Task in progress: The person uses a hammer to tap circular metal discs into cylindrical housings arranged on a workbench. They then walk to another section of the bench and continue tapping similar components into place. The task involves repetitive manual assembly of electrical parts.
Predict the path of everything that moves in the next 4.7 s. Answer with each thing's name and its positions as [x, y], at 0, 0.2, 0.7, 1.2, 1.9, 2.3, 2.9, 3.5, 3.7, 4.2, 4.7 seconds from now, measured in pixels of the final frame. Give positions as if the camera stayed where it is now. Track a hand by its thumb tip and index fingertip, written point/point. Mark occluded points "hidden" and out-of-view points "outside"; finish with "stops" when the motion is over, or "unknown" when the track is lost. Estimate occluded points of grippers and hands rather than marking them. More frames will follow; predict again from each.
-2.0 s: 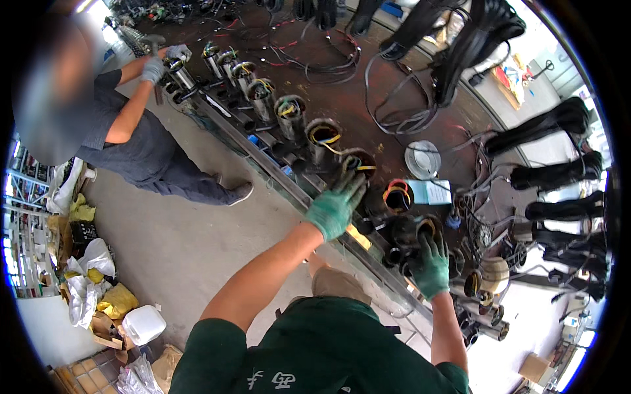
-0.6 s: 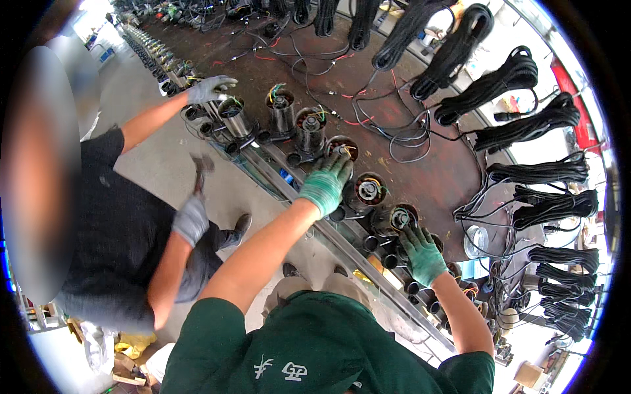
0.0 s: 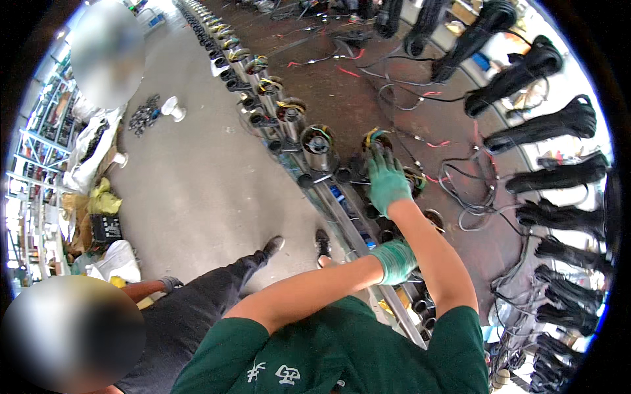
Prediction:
left hand: [410, 268]/[424, 255] [362, 263]/[380, 248] [288, 160]/[301, 130] [282, 167]/[302, 144] [222, 79]/[234, 64] [221, 82]/[233, 76] [203, 40]/[211, 28] [201, 48]/[212, 40] [199, 47]/[209, 41] [187, 20]/[193, 14] [194, 26]/[202, 18]
right hand: [373, 180]/[373, 150] [370, 191]/[370, 157] [375, 185]/[372, 157] [254, 100]/[260, 79] [255, 90]/[261, 86] [210, 42]/[215, 31] [218, 56]/[223, 44] [197, 20]/[199, 16] [199, 28]/[201, 22] [201, 31]/[204, 26] [197, 27]/[203, 22]

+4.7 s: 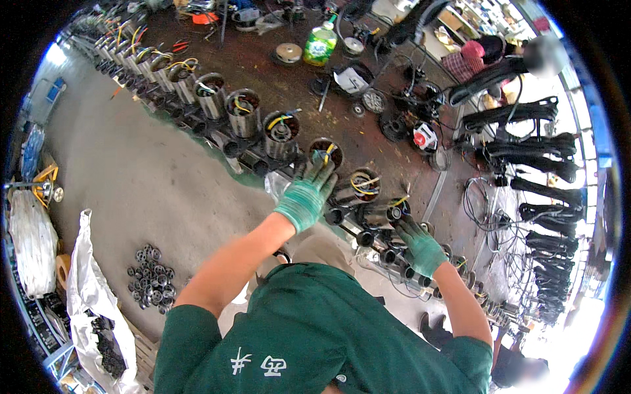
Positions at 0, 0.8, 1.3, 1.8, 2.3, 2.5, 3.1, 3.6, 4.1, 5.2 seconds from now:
left hand: [323, 201]/[333, 174] [309, 225]/[329, 203] [177, 115]/[187, 91] [192, 124]/[205, 99] [144, 130]/[160, 115] [119, 85]/[124, 66] [122, 88]/[130, 64] [120, 82]/[128, 72] [102, 61]/[108, 46] [89, 40]/[98, 30]
right hand: [405, 254]/[397, 228] [260, 157]/[245, 132] [258, 158]/[248, 137] [173, 84]/[172, 71] [151, 86]/[152, 69] [150, 90]/[151, 71] [143, 74]/[147, 67] [125, 45]/[133, 34] [127, 45]/[132, 34] [107, 38]/[114, 27]

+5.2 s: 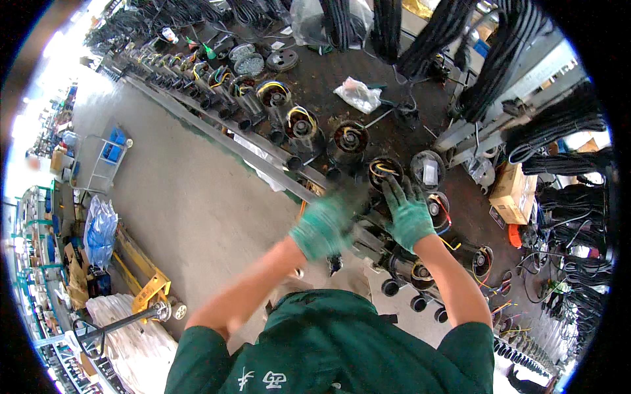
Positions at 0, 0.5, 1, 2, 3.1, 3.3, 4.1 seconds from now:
left hand: [361, 236]/[368, 197] [307, 181]/[319, 149] [286, 189]/[299, 177] [203, 115]/[211, 103] [164, 84]/[167, 68] [162, 85]/[168, 75] [138, 69]/[140, 59]
right hand: [384, 218]/[387, 183] [359, 170]/[361, 154] [256, 120]/[256, 92] [177, 78]/[175, 65] [177, 72]/[181, 67] [144, 68]/[142, 62] [145, 72]/[146, 66]

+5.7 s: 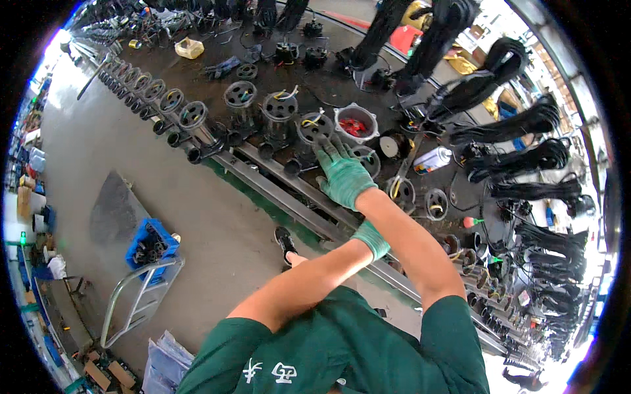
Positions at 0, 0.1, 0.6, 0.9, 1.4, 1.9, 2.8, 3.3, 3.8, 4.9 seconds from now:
left hand: [397, 233]/[398, 220] [391, 241]/[395, 227] [357, 269]/[370, 262] [287, 206]/[307, 194] [255, 151]/[270, 130] [230, 179]/[244, 165] [138, 125]/[144, 102] [136, 124]/[146, 111] [104, 115]/[112, 105] [107, 102]/[115, 94]
right hand: [325, 180]/[323, 147] [318, 181]/[315, 148] [315, 192]/[309, 162] [318, 192]/[313, 165] [314, 167]/[318, 152] [176, 135]/[172, 114] [170, 133]/[171, 119] [118, 95]/[117, 82] [124, 102]/[123, 88] [80, 92]/[80, 91]

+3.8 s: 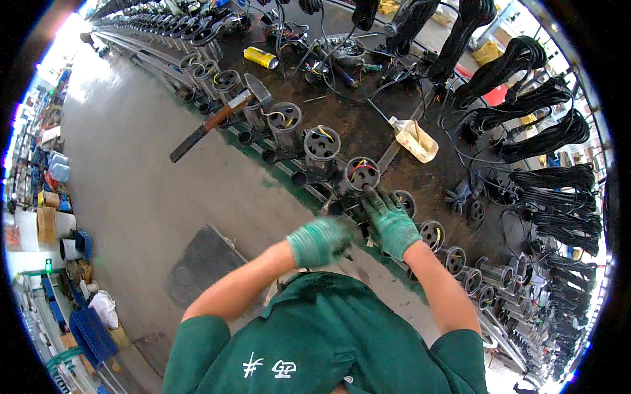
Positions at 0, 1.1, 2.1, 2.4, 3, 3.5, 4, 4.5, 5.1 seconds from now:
left hand: [343, 251]/[359, 235] [286, 187]/[298, 172] [188, 85]/[193, 64] [188, 92]/[197, 75] [179, 93]/[193, 81] [167, 50]/[173, 36] [169, 53]/[178, 41] [180, 52]/[188, 50] [149, 59]/[159, 57]
right hand: [373, 229]/[364, 199] [221, 159]/[212, 151] [231, 109]/[229, 90] [226, 104]/[227, 91] [195, 52]/[195, 37] [197, 53]/[199, 38] [196, 50]/[202, 38] [154, 37]/[158, 29] [158, 44]/[160, 33]

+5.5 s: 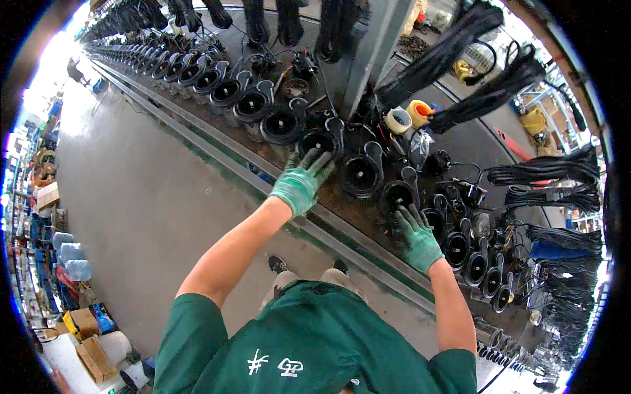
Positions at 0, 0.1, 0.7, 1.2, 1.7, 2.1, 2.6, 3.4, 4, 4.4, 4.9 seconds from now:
left hand: [319, 195]/[333, 163] [320, 194]/[336, 165] [330, 184]/[342, 169] [285, 203]/[302, 182] [215, 118]/[227, 93] [224, 117]/[234, 94] [231, 118]/[240, 117] [158, 86]/[166, 69] [173, 84]/[180, 79] [137, 98]/[145, 95] [133, 75]/[141, 60]
right hand: [404, 241]/[398, 212] [405, 241]/[400, 213] [311, 161]/[305, 139] [270, 141]/[259, 120] [280, 148]/[268, 120] [253, 115]/[256, 110] [180, 92]/[179, 78] [184, 96]/[183, 80] [138, 73]/[140, 63] [147, 77]/[146, 69] [145, 78]/[145, 69]

